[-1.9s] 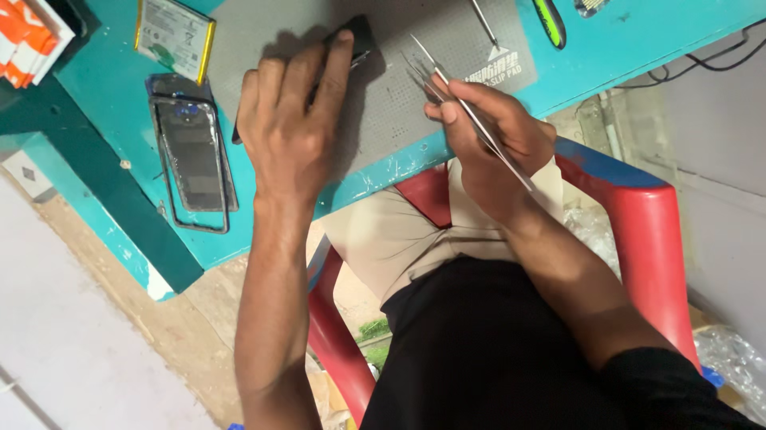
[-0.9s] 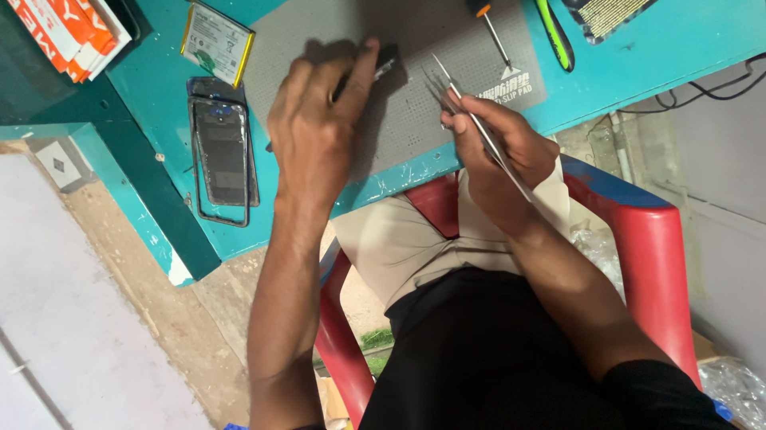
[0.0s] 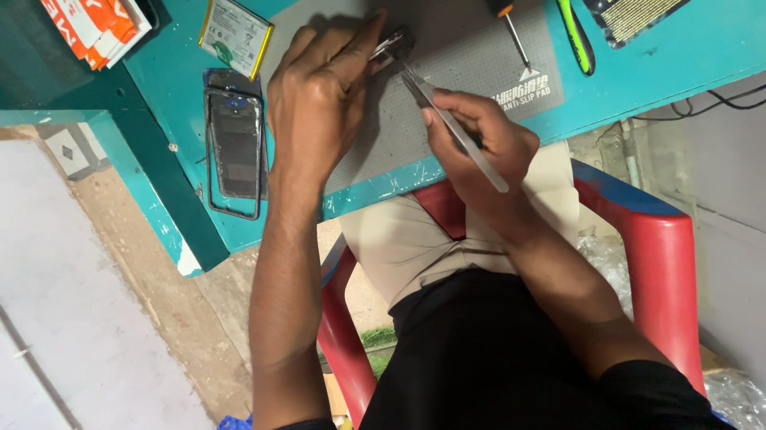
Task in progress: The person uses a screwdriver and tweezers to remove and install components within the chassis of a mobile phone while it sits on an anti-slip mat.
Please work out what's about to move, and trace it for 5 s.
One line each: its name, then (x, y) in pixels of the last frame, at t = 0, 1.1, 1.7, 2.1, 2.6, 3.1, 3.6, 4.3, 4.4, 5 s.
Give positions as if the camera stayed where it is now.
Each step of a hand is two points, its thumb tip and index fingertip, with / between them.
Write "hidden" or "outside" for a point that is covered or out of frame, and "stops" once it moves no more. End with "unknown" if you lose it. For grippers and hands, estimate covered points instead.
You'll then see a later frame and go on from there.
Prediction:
silver metal tweezers: (456, 129) (478, 30) (472, 32) (472, 32) (474, 32) (475, 33) (486, 32) stops
right hand: (426, 114)/(440, 96) (458, 28)/(465, 17) (462, 27)/(463, 23) (458, 27)/(458, 22) (460, 27)/(461, 22) (463, 27)/(460, 22) (463, 29)/(466, 28) (466, 28)/(469, 21) (464, 30)/(465, 29) (464, 28)/(466, 21)

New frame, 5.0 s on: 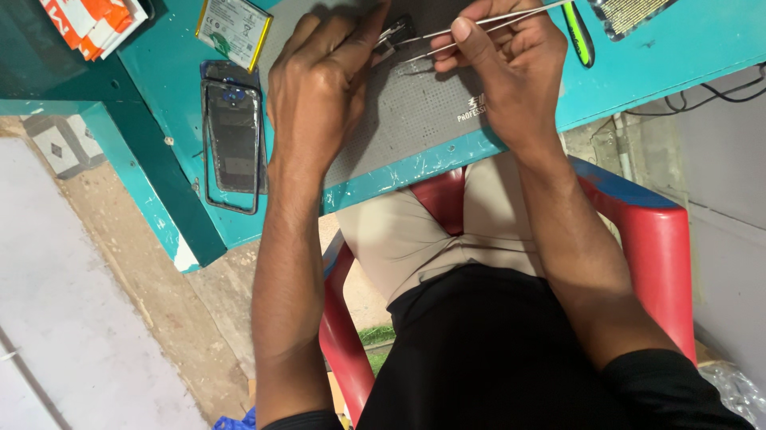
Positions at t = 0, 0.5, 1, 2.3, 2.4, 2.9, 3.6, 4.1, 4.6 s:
opened mobile phone chassis: (348, 67) (348, 66) (345, 86) (391, 111) (391, 113) (383, 118) (367, 109) stops
silver metal tweezers: (485, 26) (515, 22) (564, 21) (523, 15) (522, 17) (427, 33) (323, 50) stops
left hand: (362, 57)/outside (363, 57)/outside (361, 85)/(361, 43) (400, 51)/(405, 38) (398, 50)/(406, 42) (390, 110)/(386, 107) (397, 142)/(398, 140) (407, 160)/(403, 150) (416, 101)/(406, 87)
right hand: (462, 26)/(465, 19) (475, 16)/(483, 12) (533, 1)/outside (475, 12)/outside (476, 16)/outside (417, 48)/outside outside (481, 8)/outside outside

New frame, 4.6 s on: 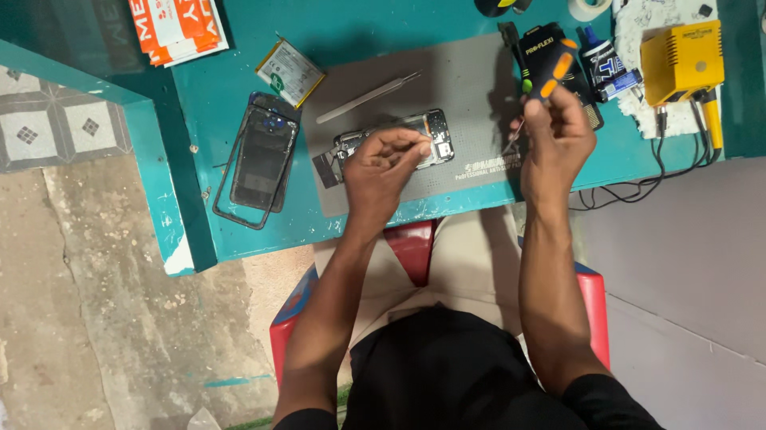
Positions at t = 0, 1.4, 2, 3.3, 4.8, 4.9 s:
dark blue and orange screwdriver: (545, 91) (507, 156) (512, 113) (528, 109) (411, 114) (407, 115)
left hand: (422, 148)/(417, 137) (430, 151)/(426, 141) (447, 137)/(449, 132) (462, 154)/(470, 142) (349, 184)/(360, 169) (345, 184)/(357, 166)
right hand: (528, 102)/(535, 87) (481, 153)/(543, 135) (495, 126)/(571, 97) (506, 112)/(587, 105) (401, 128)/(449, 87) (395, 129)/(439, 87)

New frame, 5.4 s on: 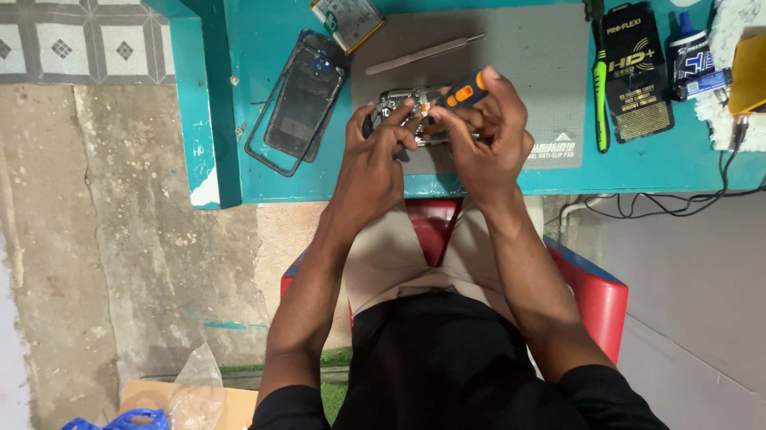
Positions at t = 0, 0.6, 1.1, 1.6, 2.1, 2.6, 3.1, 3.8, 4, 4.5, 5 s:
opened mobile phone chassis: (436, 117) (437, 115) (439, 112) (435, 109) (433, 105) (434, 99) (436, 99) (438, 103) (441, 103) (438, 101) (446, 101)
dark blue and orange screwdriver: (455, 98) (456, 95) (435, 89) (433, 81) (426, 74) (428, 61) (431, 67) (427, 77) (412, 76) (543, 56) (489, 114)
left hand: (384, 160)/(405, 140) (385, 154)/(403, 140) (404, 157)/(406, 132) (417, 161)/(412, 130) (415, 154)/(411, 122) (412, 147)/(407, 116) (412, 149)/(407, 117) (412, 149)/(406, 121) (416, 149)/(409, 121) (403, 152)/(406, 124) (363, 139)/(360, 107)
right hand: (440, 109)/(489, 71) (438, 110)/(483, 73) (411, 111)/(447, 60) (414, 109)/(447, 46) (413, 107)/(432, 42) (413, 112)/(430, 38) (413, 104)/(441, 35) (409, 109)/(423, 47) (397, 111)/(410, 49) (505, 69)/(550, 26) (461, 135)/(464, 64)

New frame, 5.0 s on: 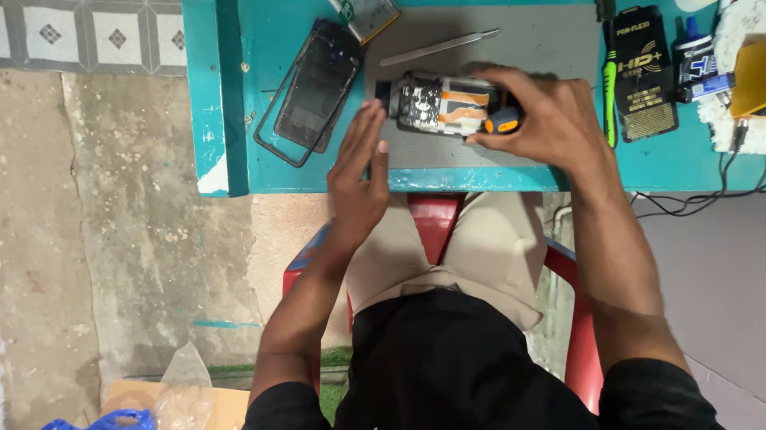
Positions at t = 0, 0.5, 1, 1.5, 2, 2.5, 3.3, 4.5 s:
opened mobile phone chassis: (460, 107) (524, 81) (486, 99) (451, 115) (450, 116) (454, 115) (454, 115) (453, 105)
dark blue and orange screwdriver: (504, 121) (582, 101) (544, 125) (489, 133) (524, 123) (554, 120) (596, 98) (477, 85)
left hand: (382, 142)/(379, 111) (404, 142)/(405, 128) (422, 138)/(422, 130) (415, 143)/(404, 139) (373, 128)/(381, 137) (365, 123)/(379, 138) (400, 134)/(396, 136) (440, 146)/(421, 149)
right hand: (475, 141)/(482, 72) (535, 116)/(557, 86) (501, 136)/(527, 97) (461, 147)/(476, 112) (482, 140)/(501, 92) (501, 129)/(534, 87) (551, 123)/(610, 60) (456, 119)/(506, 50)

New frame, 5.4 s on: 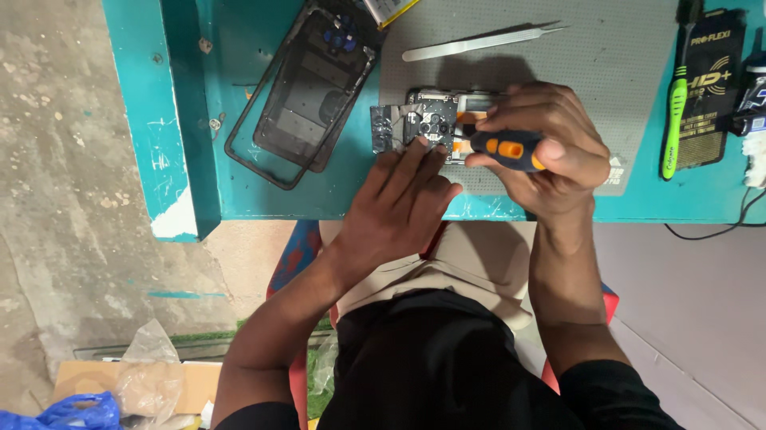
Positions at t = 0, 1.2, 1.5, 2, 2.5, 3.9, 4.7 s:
opened mobile phone chassis: (479, 129) (474, 134) (476, 136) (473, 129) (472, 124) (488, 152) (488, 152)
dark blue and orange screwdriver: (500, 146) (513, 146) (516, 148) (628, 160) (663, 176) (636, 205) (631, 211)
left hand: (457, 188)/(437, 179) (452, 200)/(436, 198) (425, 188)/(414, 186) (463, 214)/(452, 208) (480, 226)/(479, 198) (490, 259)/(482, 254) (497, 270)/(486, 258)
right hand: (461, 159)/(535, 133) (466, 159)/(565, 125) (468, 157)/(574, 134) (570, 152)/(716, 181) (619, 169)/(750, 197) (601, 191)/(714, 242) (600, 199)/(703, 263)

